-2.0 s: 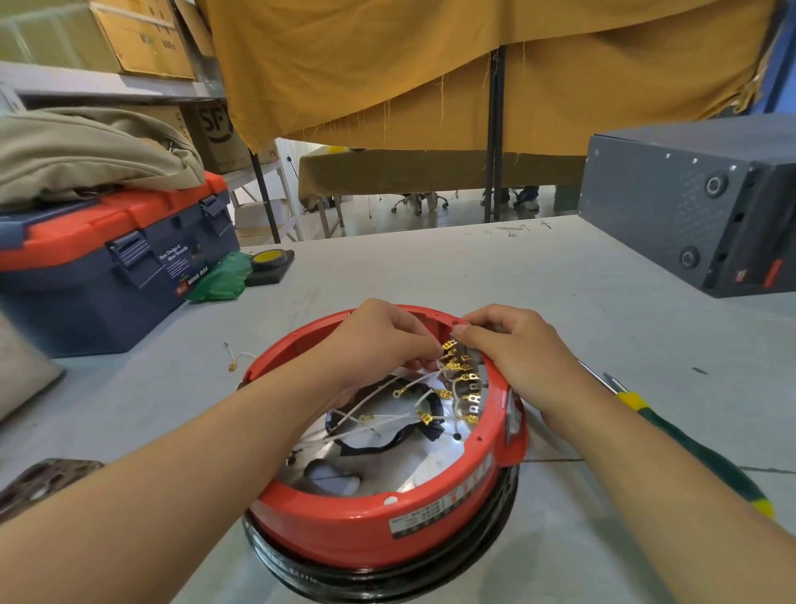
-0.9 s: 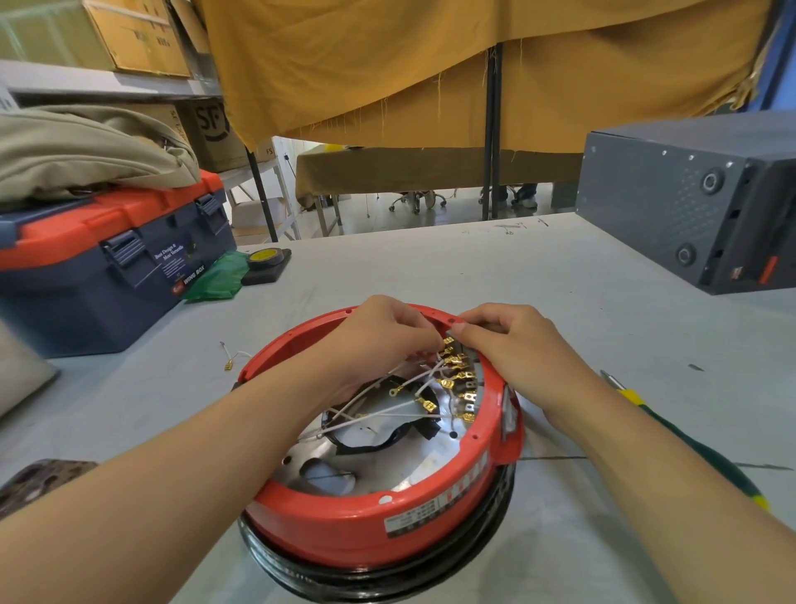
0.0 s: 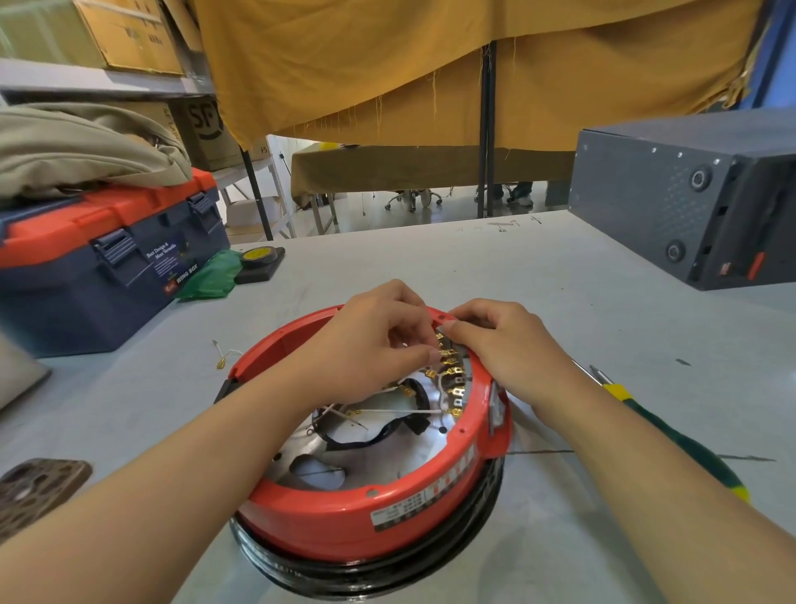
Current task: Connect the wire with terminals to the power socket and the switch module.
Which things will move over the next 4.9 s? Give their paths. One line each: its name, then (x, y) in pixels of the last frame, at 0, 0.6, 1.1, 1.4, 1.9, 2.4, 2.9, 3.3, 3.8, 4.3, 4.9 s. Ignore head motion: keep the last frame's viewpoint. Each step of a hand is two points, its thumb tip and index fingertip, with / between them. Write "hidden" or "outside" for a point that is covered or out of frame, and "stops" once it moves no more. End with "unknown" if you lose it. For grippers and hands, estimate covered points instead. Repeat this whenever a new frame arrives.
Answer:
left hand: (442, 352)/(440, 356) (440, 352)/(433, 362) (440, 353)/(433, 363) (438, 353)/(437, 365) (440, 350)/(437, 365) (442, 351)/(436, 361) (434, 349)/(444, 355) (433, 345)/(442, 354) (433, 344)/(442, 351) (439, 343)/(454, 347) (447, 377)/(452, 376)

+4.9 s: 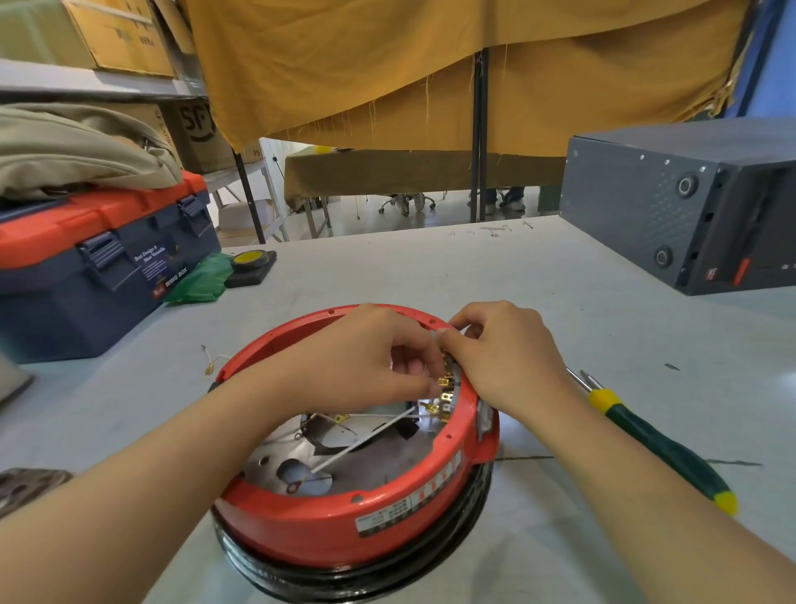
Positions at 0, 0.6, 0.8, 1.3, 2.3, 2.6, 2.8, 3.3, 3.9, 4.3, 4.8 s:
left hand: (438, 383)/(443, 382) (429, 375)/(434, 383) (427, 374)/(428, 385) (427, 368)/(427, 384) (430, 370)/(431, 387) (433, 370)/(432, 385) (431, 369)/(435, 382) (430, 364)/(434, 382) (432, 363)/(438, 380) (443, 388)/(437, 393) (432, 394)/(431, 399)
right hand: (435, 319)/(439, 323) (432, 319)/(438, 327) (432, 319)/(437, 327) (434, 319)/(438, 329) (434, 318)/(439, 328) (434, 316)/(440, 325) (433, 316)/(438, 324) (434, 320)/(441, 338) (427, 330)/(432, 339) (430, 331)/(427, 343) (431, 330)/(421, 331)

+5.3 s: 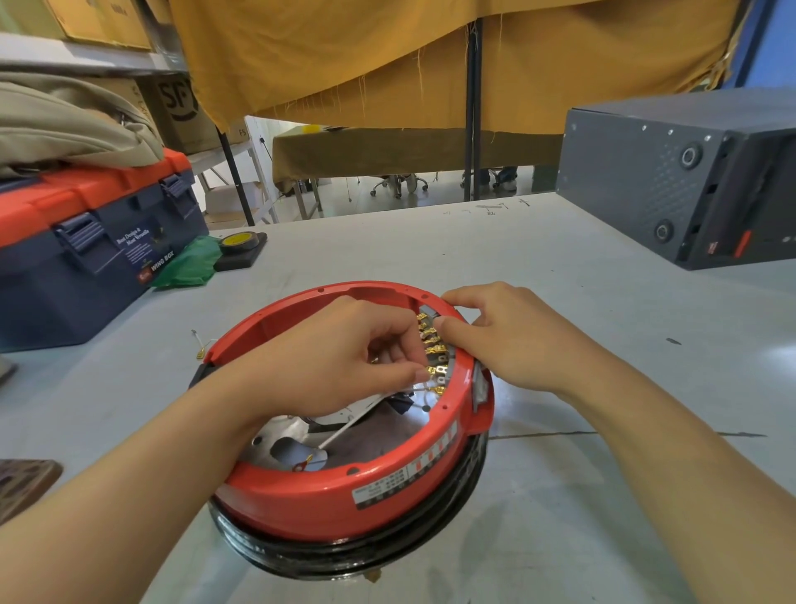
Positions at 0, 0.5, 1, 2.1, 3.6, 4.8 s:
long white wire with brass terminals: (361, 415) (366, 417) (369, 423) (377, 417) (377, 419) (375, 424)
left hand: (432, 370)/(426, 376) (434, 371)/(425, 377) (440, 368)/(435, 378) (420, 358)/(435, 368) (437, 341)/(443, 355) (443, 374)/(440, 384)
right hand: (430, 309)/(419, 310) (428, 307)/(417, 310) (430, 309)/(424, 319) (428, 306)/(423, 313) (435, 300)/(429, 285) (439, 319)/(432, 289)

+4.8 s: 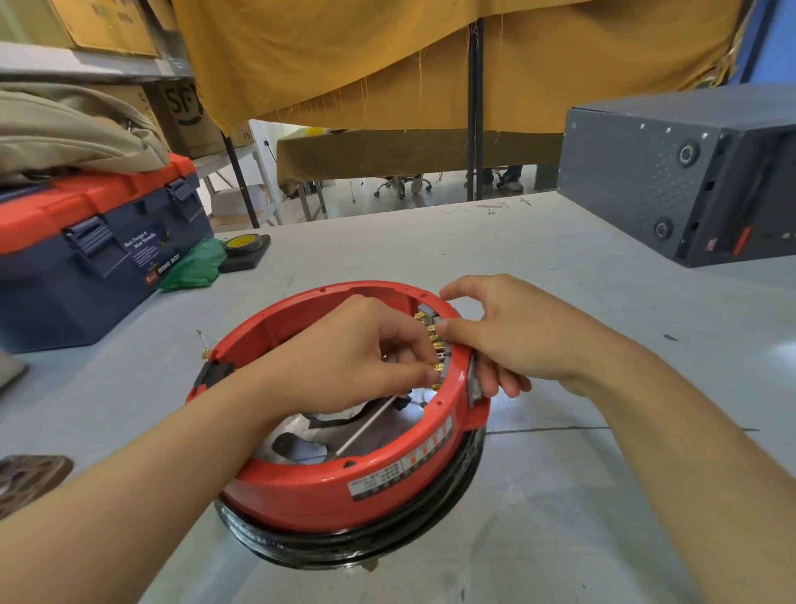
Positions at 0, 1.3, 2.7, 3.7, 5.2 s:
round red and black cooker base: (343, 413) (369, 410) (360, 408) (350, 413) (347, 413)
short white wire with brass terminals: (213, 342) (213, 342) (176, 351) (316, 378) hidden
left hand: (439, 371)/(436, 380) (195, 355)/(220, 335) (176, 313)/(186, 302) (396, 358)/(392, 360) (412, 359)/(412, 366)
right hand: (436, 317)/(430, 288) (437, 323)/(408, 295) stops

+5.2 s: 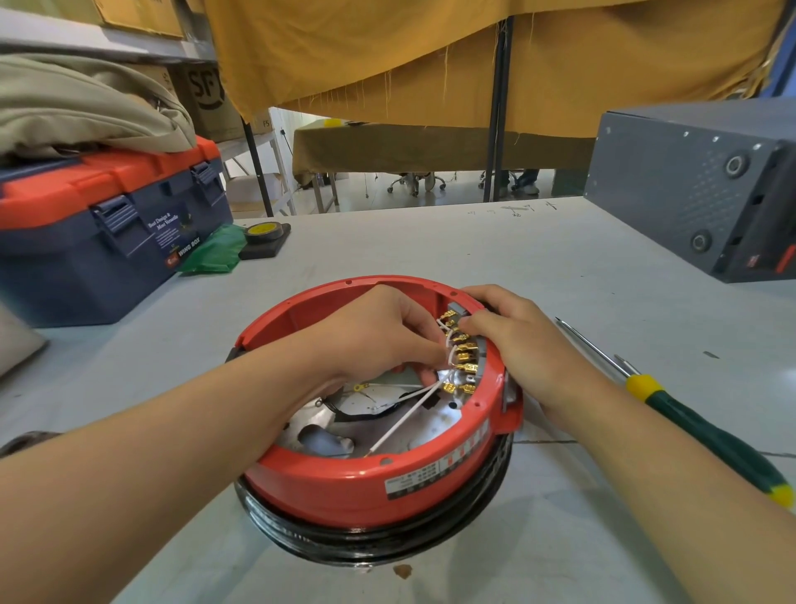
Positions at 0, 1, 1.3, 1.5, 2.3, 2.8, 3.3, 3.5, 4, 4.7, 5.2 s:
round red and black cooker base: (374, 411) (374, 410) (375, 420) (376, 428) (376, 428) (376, 426) (374, 397) stops
short white wire with brass terminals: hidden hidden (347, 391) (346, 401) (341, 416) (346, 400) hidden hidden hidden hidden hidden
left hand: (447, 360)/(447, 368) (447, 360)/(440, 372) (447, 361)/(457, 369) (449, 365)/(459, 370) (458, 357)/(460, 370) (448, 361)/(457, 365) (441, 371)/(451, 371) (458, 382)/(456, 375) (458, 386)/(451, 373) (464, 374)/(451, 368) (464, 371)/(449, 367)
right hand: (458, 318)/(441, 298) (452, 310)/(481, 320) (456, 306)/(477, 320) (453, 303)/(472, 321) (455, 299)/(482, 315) (457, 301)/(482, 313) (463, 295)/(486, 308) (463, 296)/(487, 307) (458, 309)/(484, 310) stops

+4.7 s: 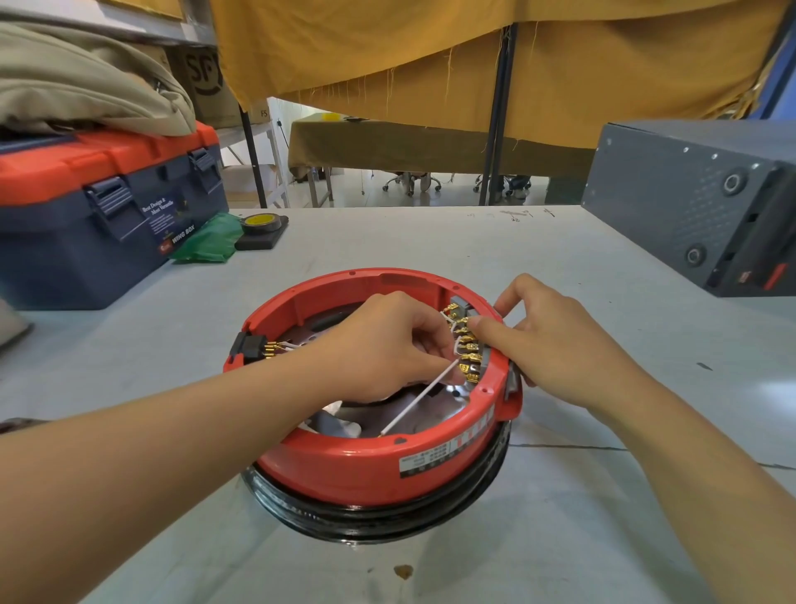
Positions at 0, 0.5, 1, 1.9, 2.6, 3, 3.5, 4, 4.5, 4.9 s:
round red and black cooker base: (374, 397) (374, 397) (374, 396) (376, 397) (376, 397) (374, 397) (375, 397) (375, 398) (386, 392) (392, 387)
short white wire with brass terminals: hidden hidden hidden hidden (430, 386) (431, 390) (429, 391) (430, 391) (455, 384) (455, 384)
left hand: (468, 376)/(455, 369) (468, 372)/(453, 369) (474, 375)/(457, 373) (449, 361)/(458, 365) (449, 358)/(451, 356) (452, 358)/(449, 355) (453, 351)/(455, 355) (446, 352)/(453, 354) (385, 300)/(393, 284) (302, 317)/(326, 297)
right hand: (465, 309)/(490, 314) (464, 311)/(489, 316) (463, 308)/(487, 315) (464, 307)/(488, 314) (464, 306)/(487, 315) (465, 308)/(489, 316) (468, 308)/(490, 315) (469, 309)/(490, 315) (473, 301)/(493, 311) (487, 290)/(489, 317)

